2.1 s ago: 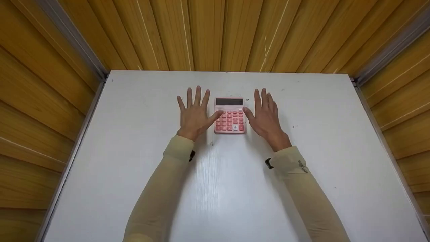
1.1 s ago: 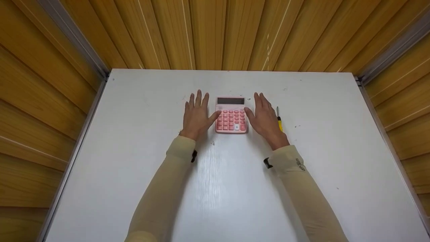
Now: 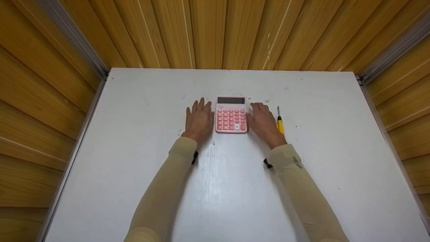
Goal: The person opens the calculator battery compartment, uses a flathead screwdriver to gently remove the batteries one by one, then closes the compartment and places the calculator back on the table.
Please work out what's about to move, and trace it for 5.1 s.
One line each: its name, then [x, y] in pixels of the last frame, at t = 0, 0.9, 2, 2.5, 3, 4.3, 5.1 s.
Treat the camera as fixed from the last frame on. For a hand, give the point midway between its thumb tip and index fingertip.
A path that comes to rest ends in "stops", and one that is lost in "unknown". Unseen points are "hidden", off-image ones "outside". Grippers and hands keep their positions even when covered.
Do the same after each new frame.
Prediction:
pink calculator: [231, 114] [231, 114] [231, 115] [231, 116] [231, 119] [231, 126] [231, 130]
right hand: [253, 110] [250, 114] [249, 114] [249, 116] [249, 118] [250, 124] [250, 129]

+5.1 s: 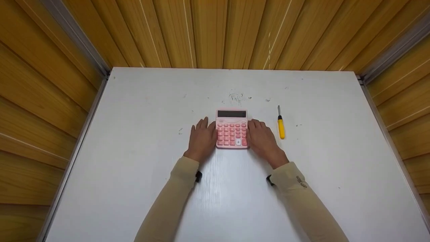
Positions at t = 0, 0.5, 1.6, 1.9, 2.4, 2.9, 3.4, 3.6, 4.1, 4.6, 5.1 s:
left hand: [220, 127] [220, 130] [221, 128] [222, 126] [224, 124] [226, 123] [229, 122] [230, 122] [232, 122] [234, 123] [235, 123]

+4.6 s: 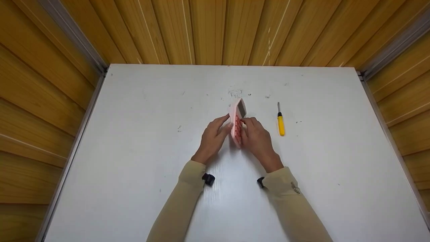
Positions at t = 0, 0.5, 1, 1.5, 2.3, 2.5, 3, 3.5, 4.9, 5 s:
pink calculator: [238, 122] [238, 123] [239, 123] [239, 123] [245, 126] [245, 126] [246, 126] [244, 128] [232, 129] [232, 129]
left hand: [234, 121] [235, 120] [236, 120] [237, 121] [240, 130] [240, 131] [240, 133] [237, 132] [224, 130] [225, 130]
right hand: [245, 126] [244, 125] [244, 124] [244, 122] [257, 120] [258, 121] [262, 125] [262, 128] [249, 130] [249, 130]

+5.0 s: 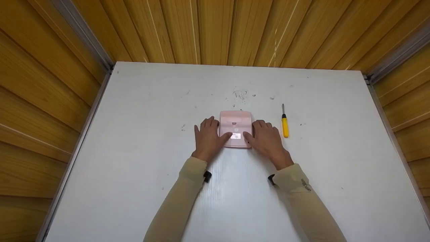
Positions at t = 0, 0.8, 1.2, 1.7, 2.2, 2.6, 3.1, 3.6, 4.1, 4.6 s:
right hand: [253, 131] [253, 132] [253, 132] [253, 132] [253, 131] [253, 130] [252, 130] [253, 127] [245, 123] [239, 122]

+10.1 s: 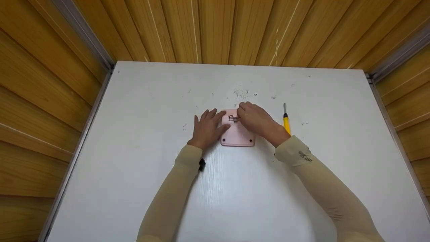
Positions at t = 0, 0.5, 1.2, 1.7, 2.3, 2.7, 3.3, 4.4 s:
pink battery cover: [235, 114] [243, 113] [254, 116] [256, 117] [256, 119] [255, 119] [256, 119] [261, 120]
right hand: [242, 118] [251, 118] [261, 119] [263, 119] [262, 122] [263, 122] [262, 122] [270, 122]

